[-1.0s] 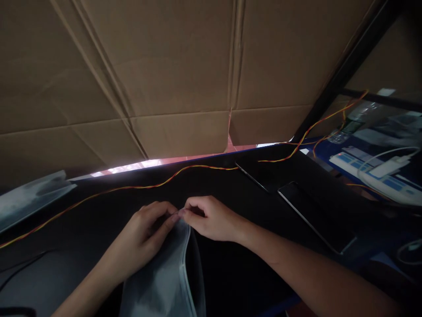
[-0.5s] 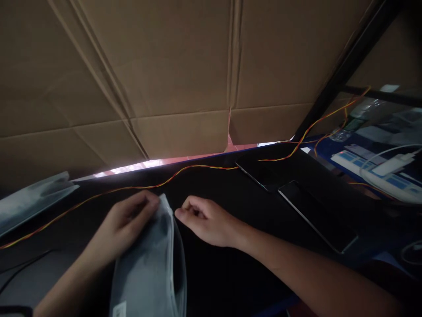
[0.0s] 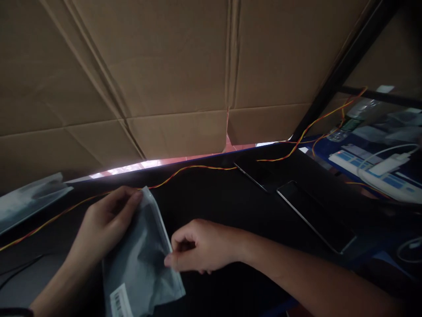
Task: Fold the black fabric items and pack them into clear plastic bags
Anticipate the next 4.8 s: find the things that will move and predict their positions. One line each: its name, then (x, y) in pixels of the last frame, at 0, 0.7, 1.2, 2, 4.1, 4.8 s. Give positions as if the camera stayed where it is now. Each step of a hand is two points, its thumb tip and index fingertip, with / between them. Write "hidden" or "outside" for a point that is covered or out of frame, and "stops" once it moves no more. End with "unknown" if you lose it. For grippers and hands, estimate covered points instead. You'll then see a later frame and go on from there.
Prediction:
clear plastic zip bag with barcode label: (140, 260) (119, 270) outside outside hidden (161, 249)
black fabric item: (143, 262) (119, 270) outside outside hidden (174, 244)
left hand: (144, 196)/(144, 201) (156, 299)/(163, 253) (154, 289)/(161, 256) (194, 223)/(191, 192) unknown
right hand: (162, 275)/(182, 266) (187, 212)/(196, 219) (197, 215)/(195, 209) (197, 225)/(195, 193) (198, 225)/(195, 196) (194, 264)/(194, 266)

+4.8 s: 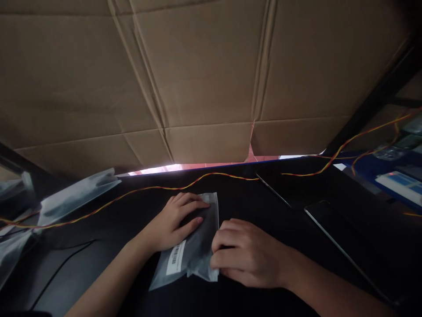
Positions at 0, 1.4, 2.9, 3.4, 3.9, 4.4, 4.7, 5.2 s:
clear plastic zip bag with barcode label: (189, 243) (211, 249) (101, 252) stops
black fabric item: (196, 243) (214, 246) (227, 236) (232, 216) (222, 220) (216, 225) (216, 235) (217, 250)
left hand: (200, 218)/(210, 208) (220, 291)/(214, 280) (201, 252)/(206, 257) (209, 234)/(214, 228) (185, 226)/(181, 235) (200, 245)/(191, 242) (198, 231)/(203, 237) (190, 302)/(193, 301)
right hand: (214, 266)/(214, 268) (236, 208)/(232, 208) (225, 246)/(217, 226) (260, 193)/(252, 175) (257, 200)/(250, 189) (235, 236)/(234, 233) (238, 275)/(258, 275) (245, 285)/(246, 279)

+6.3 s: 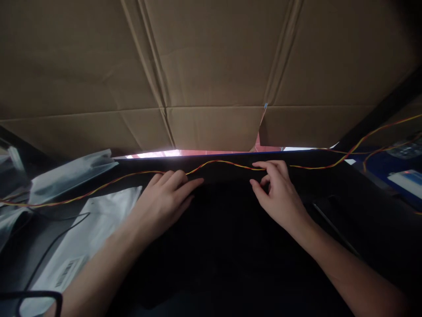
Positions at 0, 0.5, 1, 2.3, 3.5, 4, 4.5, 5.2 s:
black fabric item: (223, 233) (218, 235) (219, 238) (218, 240) (223, 231) (234, 222) (237, 221) (234, 219)
left hand: (190, 196)/(201, 183) (198, 211)/(204, 193) (209, 280)/(221, 202) (178, 191)/(187, 184) (156, 246)/(173, 234) (208, 236)/(232, 230) (213, 226)/(233, 217) (213, 225)/(229, 219)
right hand: (252, 181)/(250, 169) (232, 220)/(227, 192) (229, 270)/(214, 203) (250, 186)/(240, 177) (273, 229)/(271, 231) (267, 218)/(271, 206) (267, 220)/(271, 200) (247, 211)/(245, 187)

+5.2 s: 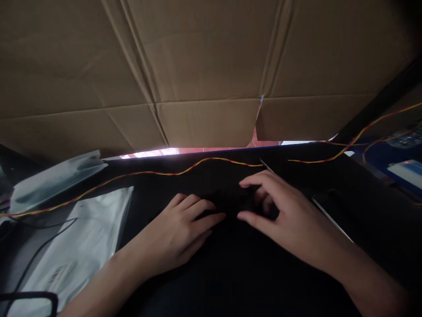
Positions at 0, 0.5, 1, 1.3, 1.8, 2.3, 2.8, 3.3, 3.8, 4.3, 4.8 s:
black fabric item: (229, 220) (221, 219) (226, 218) (224, 219) (218, 221) (223, 224) stops
left hand: (208, 228)/(225, 219) (204, 219)/(209, 220) (205, 226)/(218, 219) (205, 225)/(218, 217) (216, 234)/(244, 227) (208, 242)/(208, 250) (212, 256)/(232, 241) (202, 247)/(226, 249) (211, 248)/(217, 249) (215, 248)/(220, 247) (211, 246)/(217, 246)
right hand: (243, 211)/(241, 186) (238, 214)/(229, 218) (244, 205)/(258, 208) (240, 200)/(259, 205) (237, 207)/(240, 215) (246, 188)/(241, 184) (237, 219)/(235, 215) (238, 228)/(238, 227) (236, 216)/(234, 221) (237, 205)/(241, 212) (229, 231)/(241, 223)

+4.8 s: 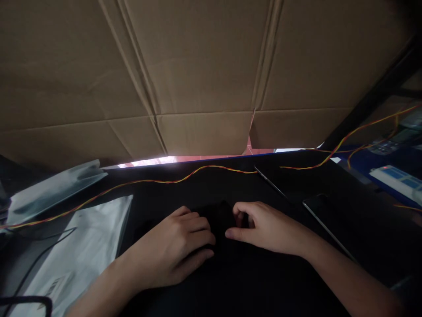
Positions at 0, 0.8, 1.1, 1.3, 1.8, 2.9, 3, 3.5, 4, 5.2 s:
clear plastic zip bag with barcode label: (76, 255) (76, 255) (76, 255) (76, 255) (76, 255) (162, 246) (172, 245) (199, 247) (197, 254) (163, 253)
black fabric item: (218, 229) (211, 232) (218, 230) (217, 231) (218, 233) (217, 232) (217, 236) hidden hidden (221, 219)
left hand: (209, 251)/(215, 251) (196, 218)/(202, 222) (202, 227)/(212, 221) (203, 234)/(213, 230) (180, 237)/(210, 241) unknown
right hand: (226, 236)/(237, 228) (225, 235)/(218, 225) (236, 209)/(233, 212) (233, 216)/(231, 217) (236, 210)/(233, 213) (228, 228)/(220, 222) (223, 239)/(211, 225) (224, 222)/(220, 225) (223, 223)/(222, 226) (231, 221)/(216, 206)

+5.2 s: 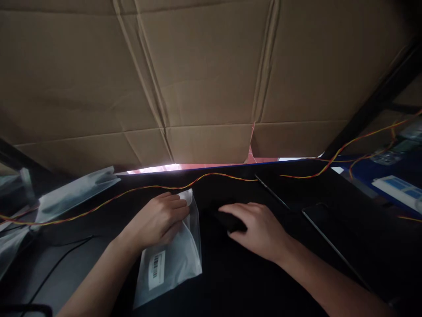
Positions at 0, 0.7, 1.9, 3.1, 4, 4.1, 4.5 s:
clear plastic zip bag with barcode label: (170, 251) (190, 243) (197, 258) (194, 265) (203, 260) (196, 261) (189, 261)
black fabric item: (223, 223) (201, 247) (202, 258) (202, 265) (206, 265) (200, 266) (192, 266)
left hand: (181, 215)/(177, 228) (204, 224)/(215, 227) (214, 225)/(225, 207) (218, 240)/(224, 206) (209, 216)/(216, 198) (210, 214)/(214, 206) (201, 203)/(199, 210)
right hand: (232, 225)/(218, 210) (209, 270)/(199, 238) (178, 257)/(172, 240) (221, 263)/(213, 242) (219, 206)/(222, 211) (214, 210)/(218, 215) (211, 241)/(217, 241)

